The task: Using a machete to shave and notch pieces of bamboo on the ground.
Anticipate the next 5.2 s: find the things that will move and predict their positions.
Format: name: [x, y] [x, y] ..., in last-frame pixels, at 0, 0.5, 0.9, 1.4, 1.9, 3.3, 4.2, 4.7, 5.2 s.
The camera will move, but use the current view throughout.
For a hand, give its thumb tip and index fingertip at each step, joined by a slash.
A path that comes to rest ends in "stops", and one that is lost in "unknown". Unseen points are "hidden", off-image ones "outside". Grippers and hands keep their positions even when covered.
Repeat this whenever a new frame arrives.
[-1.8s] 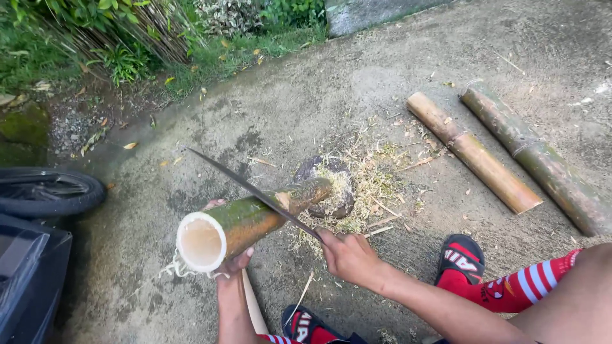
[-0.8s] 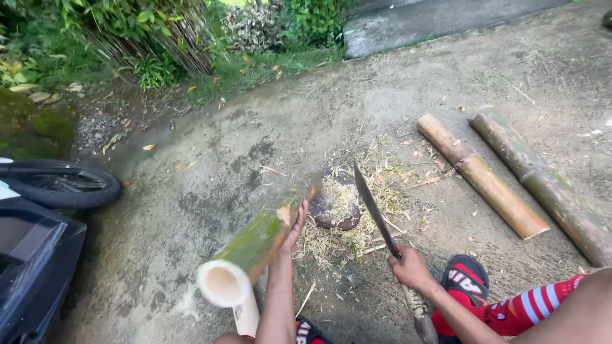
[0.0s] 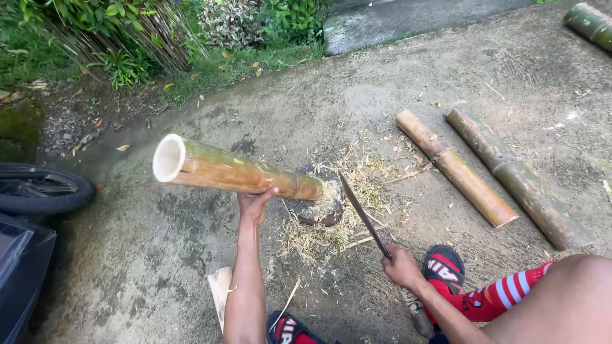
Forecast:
hollow bamboo tube: [239, 175] [238, 187] [249, 186] [256, 195] [262, 190] [267, 183] [276, 205] [280, 204] [280, 214]
machete: [361, 213] [349, 206] [329, 188] [298, 211] [296, 222] [249, 162] [237, 200] [214, 208] [229, 211]
left hand: [268, 186]/[247, 168] [215, 182]/[185, 165] [221, 191]/[176, 180] [216, 217]/[178, 192] [223, 206]/[180, 173] [249, 201]/[209, 169] [254, 226]/[209, 205] [259, 243]/[209, 222] [263, 246]/[213, 224]
right hand: [385, 258]/[383, 255] [377, 257]/[371, 248] [355, 240]/[352, 241] [328, 241]/[322, 229] [350, 259]/[345, 238] [309, 219]/[312, 217] [303, 244]/[305, 233] [304, 249]/[310, 243] [301, 250]/[306, 246]

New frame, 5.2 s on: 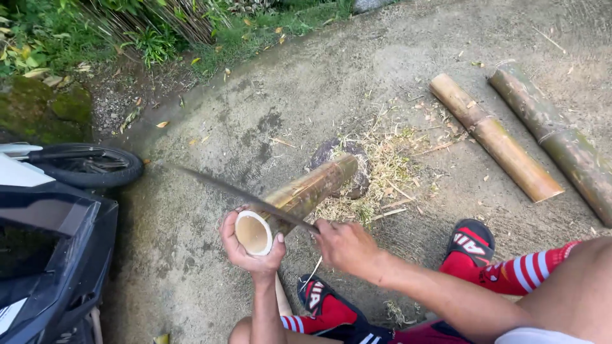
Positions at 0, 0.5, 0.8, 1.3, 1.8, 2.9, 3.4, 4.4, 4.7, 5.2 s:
hollow bamboo tube: [295, 202] [296, 203] [290, 199] [289, 201] [287, 195] [283, 197] [281, 195] [295, 204] stops
machete: [247, 198] [273, 183] [271, 176] [279, 174] [271, 178] [297, 173] [325, 170] [247, 203] [254, 199] [257, 202]
left hand: [278, 233]/[233, 211] [278, 237]/[237, 213] [271, 236]/[227, 212] [263, 236]/[221, 214] [258, 228]/[216, 203] [254, 228]/[213, 205] [252, 218]/[210, 201] [277, 244]/[233, 216] [278, 240]/[236, 213] [279, 240]/[237, 212]
right hand: [316, 234]/[321, 230] [326, 225]/[331, 227] [325, 225]/[328, 224] [330, 214]/[333, 219] [331, 208]/[334, 210] [343, 203]/[345, 204] [353, 201]/[352, 204] [318, 242]/[324, 235] [318, 239]/[326, 234] [322, 232]/[328, 231]

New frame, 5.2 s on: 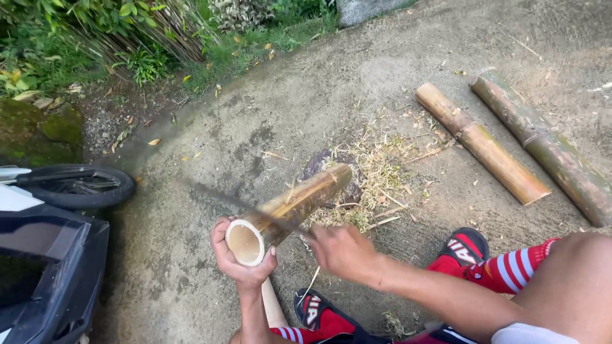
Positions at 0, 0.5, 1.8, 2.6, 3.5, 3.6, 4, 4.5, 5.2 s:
hollow bamboo tube: [287, 210] [284, 208] [279, 206] [280, 208] [286, 202] [287, 202] [285, 196] [285, 199] [284, 205]
machete: [249, 208] [285, 198] [309, 178] [291, 183] [271, 187] [236, 205] [243, 190] [313, 175] [300, 181]
left hand: [272, 245]/[228, 219] [270, 248]/[226, 222] [257, 251]/[217, 224] [261, 243]/[218, 217] [274, 245]/[229, 218] [273, 245]/[228, 218] [268, 242]/[224, 216] [262, 245]/[218, 218] [262, 241]/[218, 215]
right hand: [315, 235]/[320, 233] [319, 226]/[323, 225] [342, 204]/[344, 206] [345, 208]/[346, 210] [324, 223]/[328, 224] [317, 233]/[322, 232] [321, 223]/[324, 225] [342, 204]/[337, 206] [343, 208]/[343, 209]

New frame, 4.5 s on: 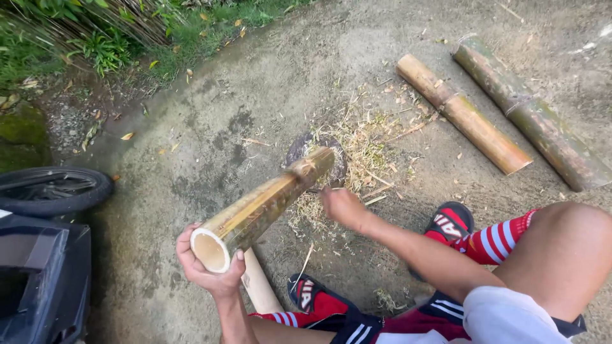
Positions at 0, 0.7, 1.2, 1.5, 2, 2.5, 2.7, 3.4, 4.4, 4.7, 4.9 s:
hollow bamboo tube: [261, 205] [261, 212] [257, 201] [259, 206] [252, 209] [261, 217] [260, 218] [264, 214] stops
machete: [292, 175] [280, 181] [293, 173] [265, 183] [304, 157] [192, 218] [196, 215] [228, 209] [278, 173] [294, 171] [270, 183]
left hand: [241, 256]/[193, 232] [240, 252]/[192, 230] [235, 253]/[188, 231] [240, 250]/[193, 225] [244, 244]/[192, 220] [247, 255]/[194, 235] [250, 255]/[196, 236] [248, 249]/[194, 231] [238, 248]/[186, 231] stops
right hand: [324, 201]/[319, 204] [326, 204]/[326, 205] [330, 200]/[326, 202] [320, 206]/[322, 209] [332, 198]/[335, 201] [290, 253]/[293, 244] [292, 255]/[294, 244] [298, 236]/[301, 237] [320, 206]/[323, 208] [325, 202]/[327, 206] [321, 207]/[323, 207]

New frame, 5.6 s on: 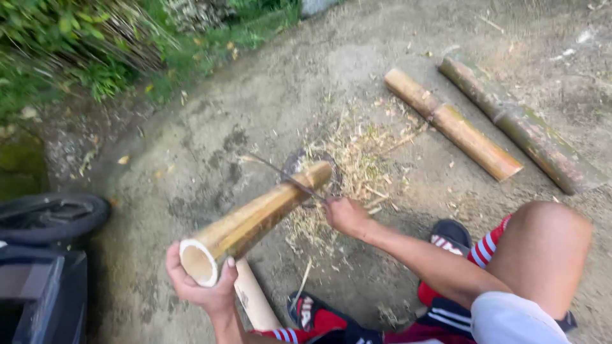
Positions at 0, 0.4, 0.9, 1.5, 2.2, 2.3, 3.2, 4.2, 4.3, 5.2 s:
hollow bamboo tube: [253, 219] [254, 220] [259, 218] [264, 225] [264, 222] [261, 216] [257, 223] [254, 228] stops
machete: [289, 179] [284, 184] [295, 179] [228, 208] [270, 208] [236, 205] [220, 224] [301, 188] [291, 193] [286, 196]
left hand: [230, 258]/[180, 244] [235, 253]/[184, 240] [242, 251]/[191, 238] [254, 259]/[200, 251] [250, 256]/[198, 245] [253, 256]/[199, 245] [242, 262]/[187, 252] [231, 268]/[181, 258] [230, 267]/[179, 258] [237, 266]/[185, 256]
right hand: [327, 206]/[331, 208] [326, 210]/[328, 209] [335, 219]/[335, 219] [294, 246]/[300, 243] [303, 238]/[307, 234] [301, 240]/[305, 238] [296, 241]/[302, 239] [322, 208]/[321, 210] [321, 212]/[323, 214] [326, 217]/[330, 219]

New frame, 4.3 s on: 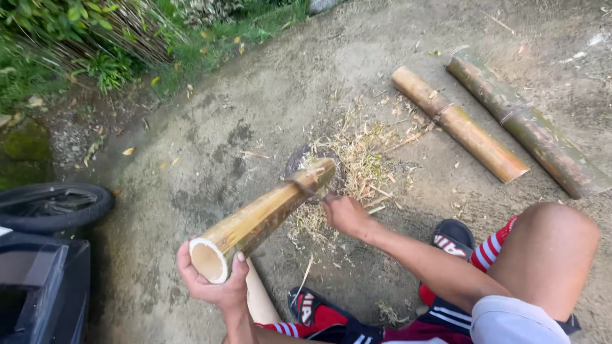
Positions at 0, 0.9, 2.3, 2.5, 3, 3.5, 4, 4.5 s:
hollow bamboo tube: [260, 217] [265, 217] [269, 219] [272, 221] [275, 219] [269, 214] [271, 215] [267, 208]
machete: [298, 185] [294, 187] [314, 181] [296, 200] [291, 204] [316, 176] [318, 171] [349, 170]
left hand: [240, 255]/[189, 245] [246, 255]/[194, 243] [254, 256]/[201, 244] [254, 256]/[204, 241] [259, 262]/[206, 246] [254, 258]/[202, 244] [255, 249]/[202, 236] [248, 247]/[198, 237]
right hand: [328, 205]/[330, 206] [333, 210]/[337, 212] [351, 210]/[349, 213] [334, 217]/[335, 219] [327, 226]/[327, 224] [340, 213]/[340, 215] [348, 199]/[351, 204] [374, 208]/[375, 209]

